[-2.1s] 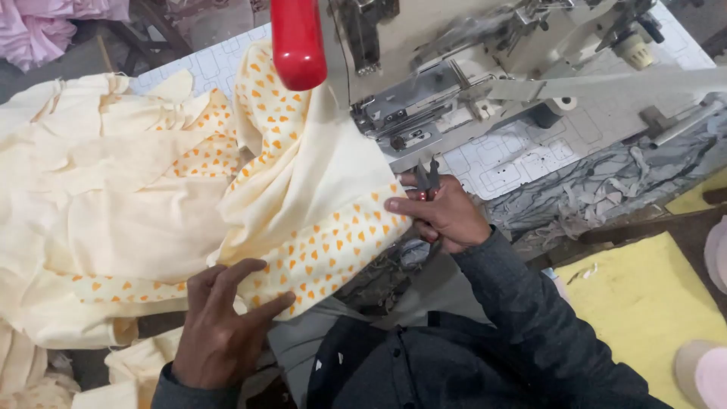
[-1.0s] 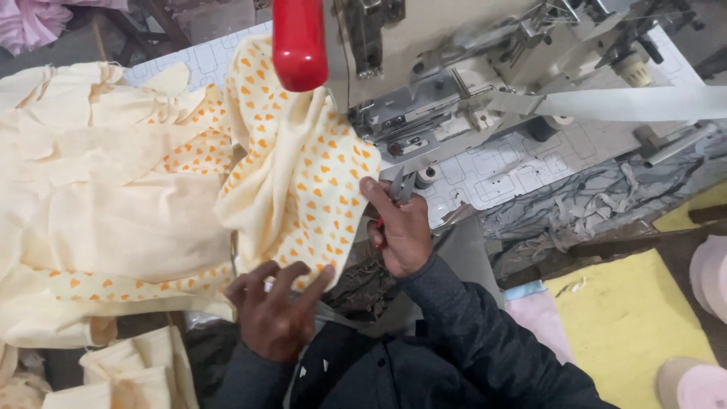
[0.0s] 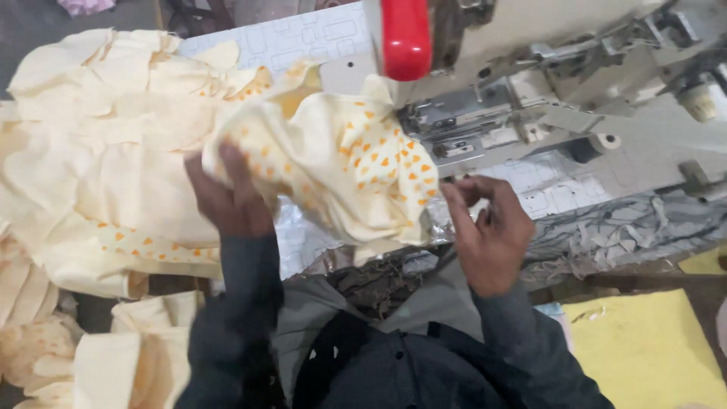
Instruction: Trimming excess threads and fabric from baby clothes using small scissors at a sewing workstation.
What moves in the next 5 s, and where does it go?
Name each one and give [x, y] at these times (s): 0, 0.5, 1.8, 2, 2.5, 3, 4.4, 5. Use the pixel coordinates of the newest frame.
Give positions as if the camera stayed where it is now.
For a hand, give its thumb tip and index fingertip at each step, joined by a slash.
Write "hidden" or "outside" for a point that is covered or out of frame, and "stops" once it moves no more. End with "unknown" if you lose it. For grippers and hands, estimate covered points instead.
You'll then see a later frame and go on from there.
red-handled thread snips: [491, 214] [346, 248] [302, 151] [302, 125] [277, 120] [323, 279] [296, 265] [298, 267]
cream baby garment with orange hearts: hidden [238, 181] [276, 258] [276, 255] [261, 252] [265, 273] [257, 286] [256, 291]
cream baby garment with orange hearts: [329, 159] [331, 186] [334, 171] [314, 170] [325, 162] [300, 194] stops
left hand: [227, 142]/[212, 139] [253, 290]/[221, 256] [286, 307]/[278, 285] [296, 305]/[270, 300] [273, 255]/[273, 249] [272, 262]/[270, 255] [267, 255]/[254, 210] [267, 256]/[254, 211]
right hand: [444, 187]/[460, 185] [332, 253]/[322, 238] [290, 131]/[270, 130] [268, 132]/[270, 129] [240, 135]/[242, 127] [305, 278]/[283, 257] [277, 251]/[281, 258] [278, 255]/[285, 260]

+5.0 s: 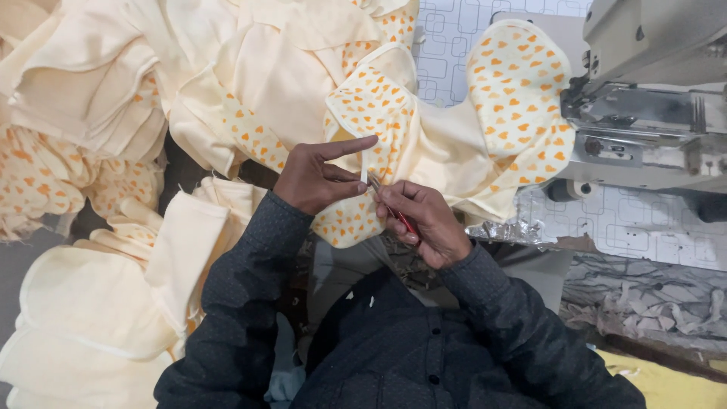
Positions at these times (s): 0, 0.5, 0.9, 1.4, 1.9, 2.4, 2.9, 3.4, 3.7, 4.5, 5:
red-handled thread snips: [394, 209] [388, 206] [396, 201] [397, 206] [400, 193] [420, 160] [412, 180] [401, 180] [402, 180] [409, 186] [350, 121]
cream baby garment with orange hearts: [346, 216] [345, 220] [345, 218] [345, 221] [346, 220] [359, 197] [365, 199] [363, 200] [364, 200] [366, 204] [347, 193]
left hand: [368, 188]/[375, 139] [370, 192]/[378, 145] [371, 194]/[376, 132] [367, 200]/[377, 134] [364, 199]/[374, 129] [378, 195]/[367, 177] [374, 178]/[369, 163] [377, 181]/[374, 165] [377, 184]/[373, 168] [381, 190]/[378, 173] [391, 255]/[388, 251]
right hand: [382, 190]/[382, 198] [374, 188]/[376, 194] [391, 190]/[389, 194] [389, 196]/[387, 201] [394, 184]/[392, 185] [382, 170]/[390, 166] [395, 192]/[398, 172] [386, 191]/[389, 172] [385, 189]/[389, 173] [390, 192]/[393, 180] [357, 148]/[360, 127]

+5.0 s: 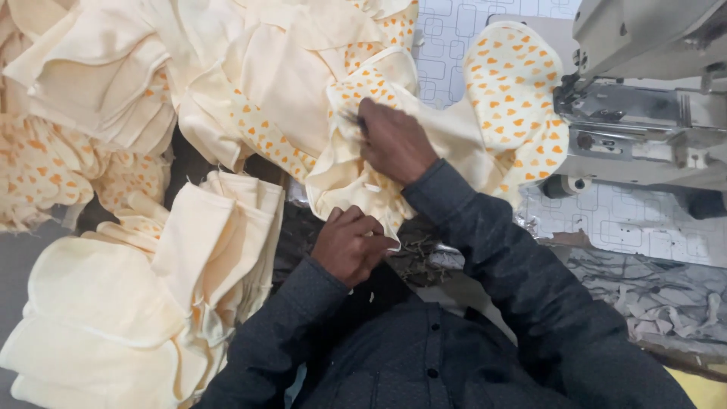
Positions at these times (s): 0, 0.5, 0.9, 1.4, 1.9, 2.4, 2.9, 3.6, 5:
red-handled thread snips: [357, 119] [414, 54] [355, 134] [220, 43] [299, 143] [352, 211] [391, 259] [594, 182] [559, 204]
cream baby garment with orange hearts: [354, 187] [359, 184] [362, 208] [109, 277] [32, 343] [70, 329] [431, 205] stops
cream baby garment with orange hearts: [457, 131] [502, 105] [457, 140] [457, 140] [457, 140] [457, 140] [457, 140] [473, 128] [489, 157]
left hand: [396, 250]/[393, 246] [377, 227]/[361, 237] [349, 176]/[327, 194] [42, 239]/[83, 181] outside/[178, 337] [201, 390]/[195, 336] [297, 236]/[312, 189] [431, 164]/[436, 172] [541, 157]/[576, 128]
right hand: [363, 146]/[366, 125] [411, 57]/[417, 66] [373, 143]/[374, 139] [246, 57]/[242, 64] [216, 270]/[170, 290] [244, 261]/[190, 289] [382, 252]/[363, 226] [559, 157]/[556, 160] [521, 191]/[512, 183]

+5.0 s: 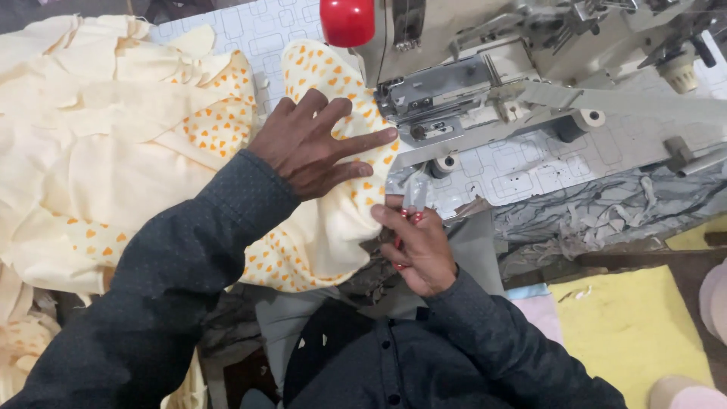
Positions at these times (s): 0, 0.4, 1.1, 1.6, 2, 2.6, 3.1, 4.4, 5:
red-handled thread snips: [413, 204] [476, 168] [472, 192] [424, 186] [418, 216] [461, 189] [456, 165] [426, 171] [410, 181]
cream baby garment with orange hearts: [335, 187] [362, 178] [337, 163] [336, 166] [336, 166] [332, 180] [322, 130] [322, 131] [331, 118]
left hand: [371, 173]/[390, 135] [395, 195]/[385, 139] [296, 139]/[264, 134] [323, 211]/[347, 190] [332, 205]/[358, 191] [349, 229]/[329, 205] [331, 141]/[295, 117] [367, 195]/[368, 139] [314, 132]/[314, 100]
right hand: [372, 208]/[369, 200] [425, 176]/[426, 171] [430, 176]/[439, 175] [383, 201]/[408, 194] [398, 183]/[383, 192] [416, 194]/[419, 187] [404, 167]/[435, 164] [382, 166]/[387, 168] [371, 178]/[376, 174]

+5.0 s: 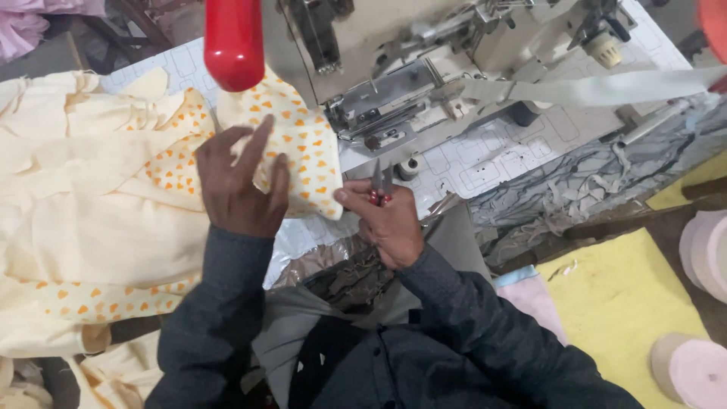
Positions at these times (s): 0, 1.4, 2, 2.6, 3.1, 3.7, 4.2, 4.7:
red-handled thread snips: [381, 190] hidden [395, 188] [405, 175] [402, 185] [356, 221] [402, 193] [414, 184]
cream baby garment with orange hearts: [290, 142] [252, 96] [252, 96] [252, 96] [252, 96] [252, 96] [252, 96] hidden
cream baby garment with orange hearts: hidden [256, 383] [318, 204] [327, 216] [310, 189] [307, 182] [313, 197] [302, 196]
left hand: [278, 157]/[272, 127] [226, 325]/[248, 311] [302, 120]/[301, 109] [335, 151]/[326, 129] [285, 126]/[292, 109] [341, 190]/[358, 143] [353, 212]/[353, 141] [236, 97]/[256, 68]
right hand: [342, 193]/[347, 187] [264, 371]/[241, 307] [354, 182]/[357, 187] [367, 169]/[365, 176] [362, 177]/[362, 184] [316, 219]/[332, 231] [368, 192]/[363, 187] [368, 184]/[372, 176]

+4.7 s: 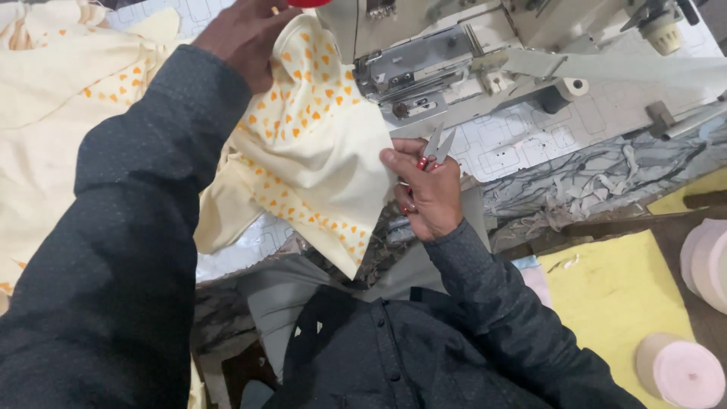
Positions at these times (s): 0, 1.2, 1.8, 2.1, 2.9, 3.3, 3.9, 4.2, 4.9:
red-handled thread snips: [433, 157] [364, 213] [368, 229] [355, 243] [302, 246] [296, 234] [292, 226] [308, 227] [295, 198]
cream baby garment with orange hearts: hidden [234, 148] [248, 129] [230, 179] [215, 186] [211, 187] [208, 197] [207, 197] [193, 179]
left hand: [249, 44]/[274, 13] [283, 223]/[303, 195] [311, 211]/[305, 208] [285, 277]/[262, 214] [276, 221]/[273, 216] [277, 229]/[271, 222] [281, 234]/[269, 225] [259, 229]/[251, 213] [281, 212]/[278, 193]
right hand: [384, 152]/[389, 145] [360, 203]/[346, 188] [364, 223]/[348, 206] [350, 234]/[332, 219] [299, 224]/[289, 237] [293, 210]/[289, 229] [289, 210]/[295, 226] [302, 232]/[309, 220] [295, 216]/[301, 193]

